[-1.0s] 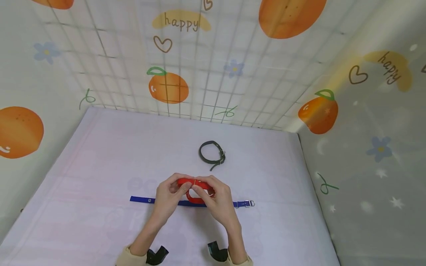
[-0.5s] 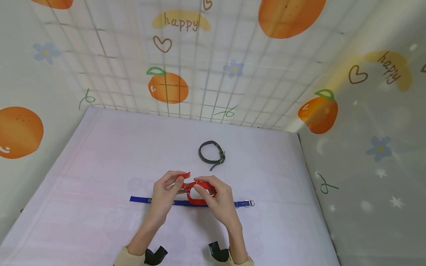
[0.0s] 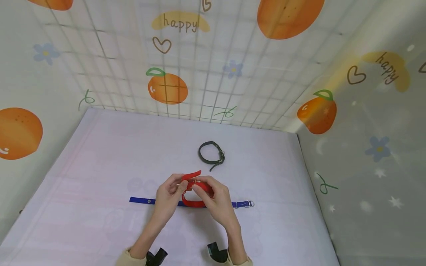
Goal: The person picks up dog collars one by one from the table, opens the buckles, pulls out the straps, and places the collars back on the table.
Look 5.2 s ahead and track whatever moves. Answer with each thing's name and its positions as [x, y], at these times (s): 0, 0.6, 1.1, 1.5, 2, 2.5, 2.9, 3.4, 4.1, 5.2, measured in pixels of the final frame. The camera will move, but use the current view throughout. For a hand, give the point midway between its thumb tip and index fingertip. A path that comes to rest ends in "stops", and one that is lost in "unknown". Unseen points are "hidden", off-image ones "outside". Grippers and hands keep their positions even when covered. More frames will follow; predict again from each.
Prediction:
red dog collar: [194, 204] [193, 205] [191, 205] [191, 206] [192, 204] [191, 206] [189, 208] stops
left hand: [204, 178] [206, 180] [208, 183] [211, 187] [212, 186] [208, 184] [207, 182] [206, 180] stops

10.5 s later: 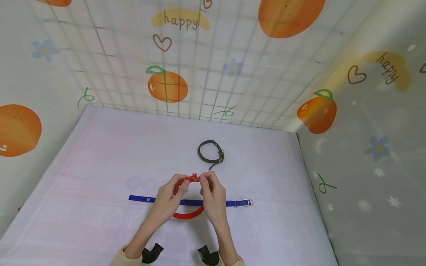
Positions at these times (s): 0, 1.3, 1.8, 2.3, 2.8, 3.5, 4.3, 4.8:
red dog collar: [188, 216] [191, 212] [192, 188] [191, 183] [194, 187] [193, 192] stops
left hand: [205, 180] [184, 176] [156, 166] [155, 173] [155, 179] [154, 182] [195, 155] [212, 150]
right hand: [214, 175] [239, 166] [258, 168] [259, 172] [256, 183] [255, 188] [251, 170] [239, 155]

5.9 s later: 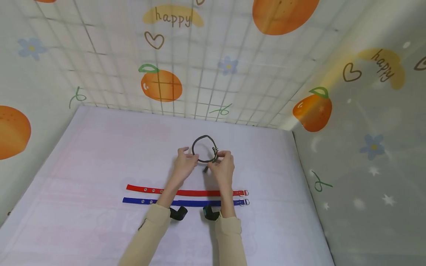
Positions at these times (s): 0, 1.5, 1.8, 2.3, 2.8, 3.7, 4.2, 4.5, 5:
dark green dog collar: [204, 150] [192, 189] [193, 187] [191, 187] [193, 188] [194, 188] [193, 191] stops
left hand: [207, 150] [208, 183] [207, 181] [202, 178] [205, 179] [200, 176] [203, 174] [205, 174] [201, 171]
right hand: [227, 158] [212, 183] [213, 179] [207, 179] [207, 179] [208, 179] stops

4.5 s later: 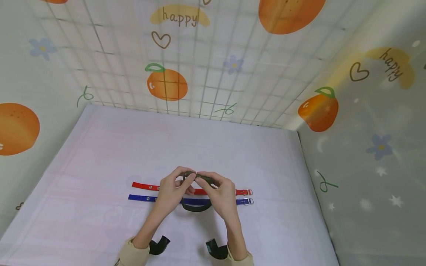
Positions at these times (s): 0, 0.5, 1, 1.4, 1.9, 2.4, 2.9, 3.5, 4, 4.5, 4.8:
dark green dog collar: [198, 191] [199, 192] [197, 192] [197, 193] [198, 192] [195, 192] [194, 195] [194, 199] stops
left hand: [210, 173] [206, 170] [197, 168] [206, 172] [206, 175] [207, 175] [206, 175] [204, 175] [208, 180] stops
right hand: [211, 175] [213, 175] [214, 175] [215, 175] [217, 174] [208, 176] [207, 179] [208, 181] [210, 187] stops

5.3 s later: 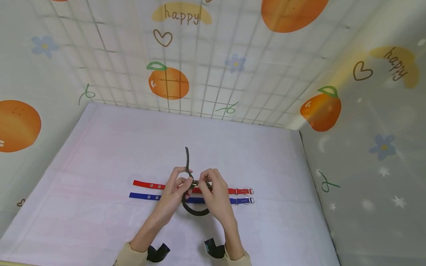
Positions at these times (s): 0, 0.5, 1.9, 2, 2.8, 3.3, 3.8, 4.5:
right hand: [214, 179] [211, 175] [210, 175] [210, 175] [213, 174] [217, 170] [214, 172] [220, 169]

